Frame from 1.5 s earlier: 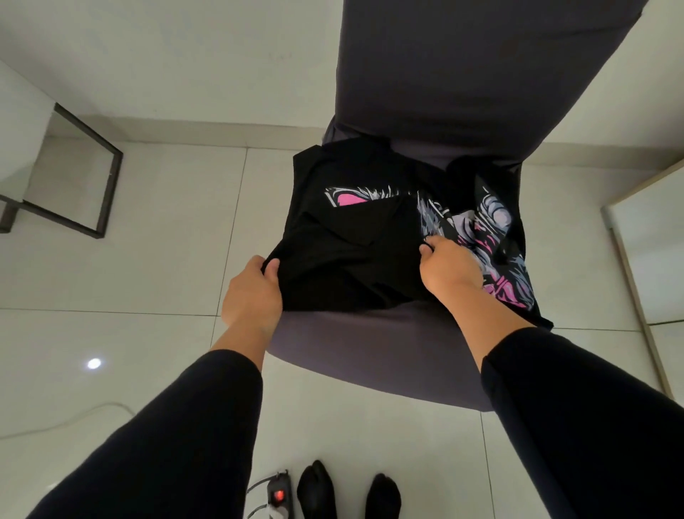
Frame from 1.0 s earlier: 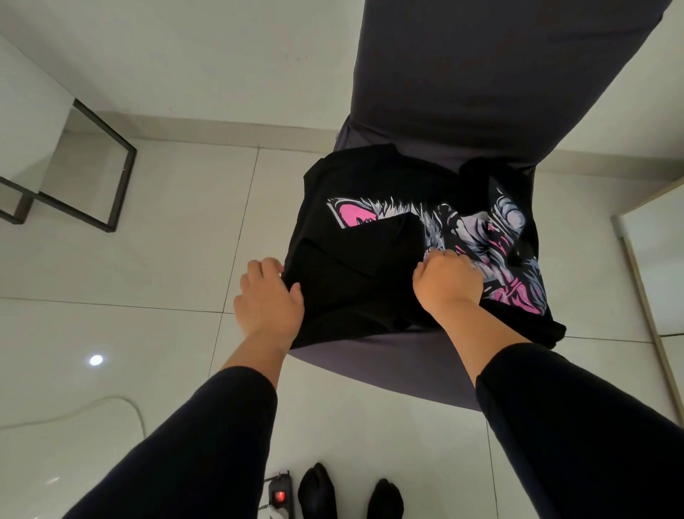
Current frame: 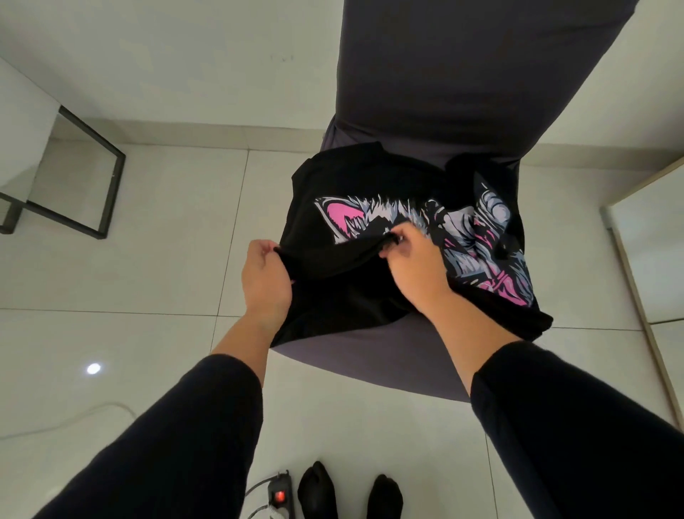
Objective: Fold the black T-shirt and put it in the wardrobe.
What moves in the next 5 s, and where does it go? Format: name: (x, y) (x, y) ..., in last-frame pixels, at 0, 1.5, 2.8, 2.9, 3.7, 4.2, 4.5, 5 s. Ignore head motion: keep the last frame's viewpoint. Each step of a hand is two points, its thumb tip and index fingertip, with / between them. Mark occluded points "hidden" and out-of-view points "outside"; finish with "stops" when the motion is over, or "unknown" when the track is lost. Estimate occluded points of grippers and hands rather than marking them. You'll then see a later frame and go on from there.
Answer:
black printed T-shirt: (401, 238) (430, 279) (411, 267) (410, 264) (403, 263) (402, 270) (400, 272) (389, 286)
left hand: (268, 258)/(282, 249) (550, 389)/(532, 362) (456, 292)/(454, 294) (422, 295)/(434, 288) (332, 255)/(333, 251) (298, 335)/(285, 302) (278, 325)/(264, 329) (240, 350)/(225, 345)
right hand: (387, 248)/(380, 243) (623, 417)/(606, 408) (521, 310)/(511, 292) (498, 310)/(489, 292) (427, 275)/(426, 262) (397, 359)/(396, 321) (352, 341)/(339, 295) (312, 365)/(316, 338)

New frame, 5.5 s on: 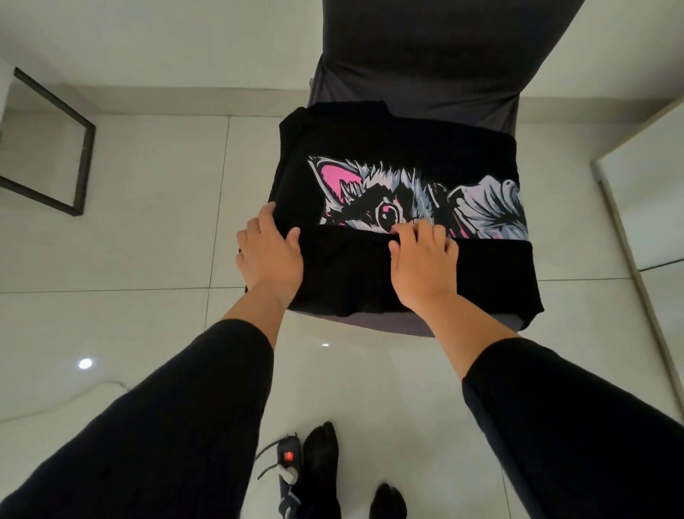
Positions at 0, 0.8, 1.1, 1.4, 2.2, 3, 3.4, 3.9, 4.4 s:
black printed T-shirt: (401, 214) (405, 212) (405, 212) (404, 214) (387, 220) (383, 206) (390, 229) (392, 237) (393, 239)
left hand: (291, 227)/(273, 206) (279, 220)/(263, 225) (274, 216)/(260, 200) (281, 217)/(278, 197) (291, 122)/(292, 144) (264, 91)/(265, 103) (273, 178)/(276, 176) (280, 216)/(275, 226) (269, 165)/(286, 199)
right hand: (396, 241)/(399, 227) (406, 240)/(414, 255) (408, 223)/(417, 224) (395, 228)/(401, 227) (377, 109)/(395, 114) (397, 110)/(389, 125) (410, 169)/(407, 177) (385, 208)/(389, 196) (343, 171)/(336, 161)

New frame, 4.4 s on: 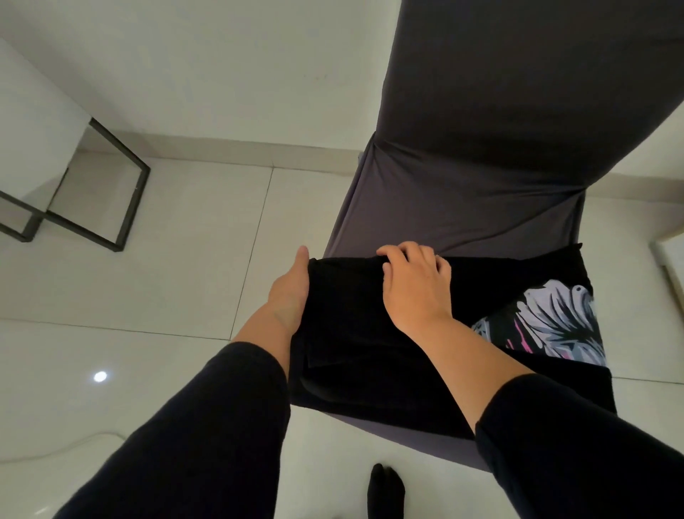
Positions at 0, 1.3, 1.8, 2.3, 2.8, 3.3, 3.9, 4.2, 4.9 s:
black printed T-shirt: (438, 342) (413, 322) (429, 323) (442, 335) (453, 345) (441, 347) (450, 349) (447, 348) (428, 355)
left hand: (309, 247)/(321, 277) (504, 268)/(491, 251) (502, 277)/(539, 246) (508, 344)/(553, 318) (434, 320)/(452, 279) (378, 311)/(382, 295) (331, 325)/(330, 299) (293, 302)/(281, 296) (279, 337)/(283, 342)
right hand: (387, 262)/(380, 247) (536, 265)/(520, 245) (603, 302)/(609, 276) (639, 381)/(634, 360) (530, 343)/(530, 309) (455, 320)/(452, 292) (401, 317)/(403, 318) (399, 287)/(403, 286) (303, 388)/(318, 301)

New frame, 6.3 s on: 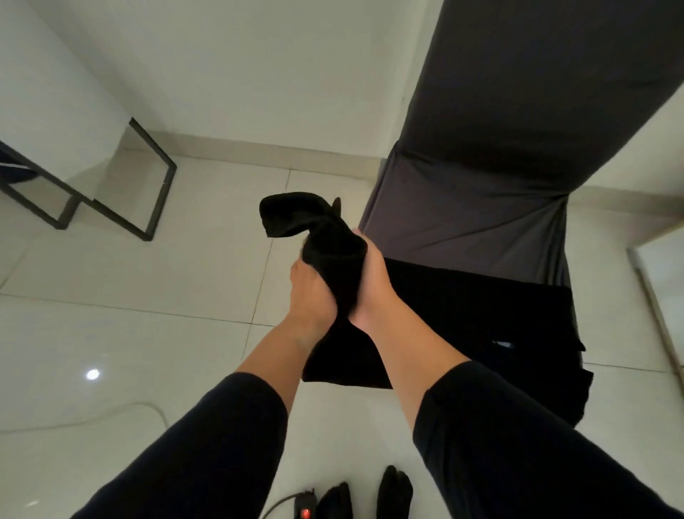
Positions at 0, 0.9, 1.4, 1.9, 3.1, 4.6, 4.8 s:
black printed T-shirt: (427, 316) (434, 331) (453, 342) (451, 345) (460, 312) (487, 330) (474, 323)
left hand: (340, 245)/(335, 243) (526, 335)/(523, 324) (536, 364)/(541, 363) (517, 381)/(529, 384) (480, 239)/(461, 234) (464, 305)/(478, 281) (461, 335)/(456, 295)
right hand: (351, 231)/(318, 239) (570, 337)/(572, 347) (609, 383)/(612, 383) (615, 355)/(592, 370) (572, 258)/(569, 256) (538, 340)/(527, 326) (498, 318)/(510, 321)

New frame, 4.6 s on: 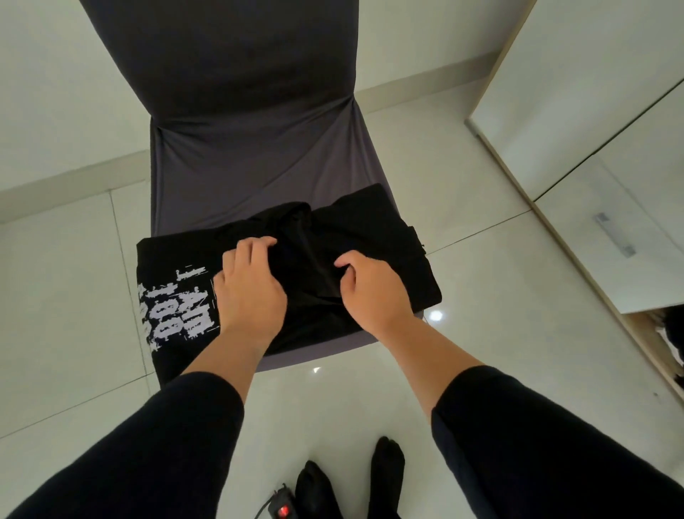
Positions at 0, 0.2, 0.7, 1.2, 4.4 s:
left hand: (264, 270)/(269, 237) (271, 302)/(255, 262) (224, 355)/(243, 296) (275, 281)/(265, 238) unknown
right hand: (346, 265)/(336, 255) (304, 263)/(328, 256) (288, 248)/(310, 272) (295, 232)/(293, 212) unknown

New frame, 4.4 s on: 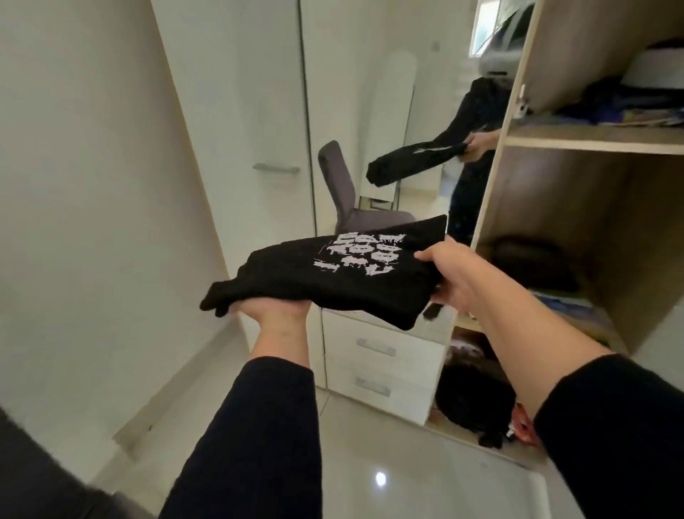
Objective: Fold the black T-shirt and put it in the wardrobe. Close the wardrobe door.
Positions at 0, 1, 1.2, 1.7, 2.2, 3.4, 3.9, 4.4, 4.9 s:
black printed T-shirt: (342, 270) (580, 296) (574, 288) (543, 307) (536, 313) (645, 322) (645, 322) (645, 322) hidden
white wardrobe door: (668, 348) (668, 348) (668, 348) (668, 348) (668, 348) (668, 348) hidden hidden outside
left hand: (240, 291)/(263, 258) (510, 259)/(512, 237) (510, 257)/(513, 235) (494, 283)/(482, 265) (490, 296)/(488, 284) (651, 263)/(653, 225) outside outside (631, 158)/(640, 119)
right hand: (419, 259)/(416, 241) (639, 304)/(645, 282) (630, 293)/(636, 274) (602, 314)/(603, 304) (595, 330)/(590, 313) outside unknown

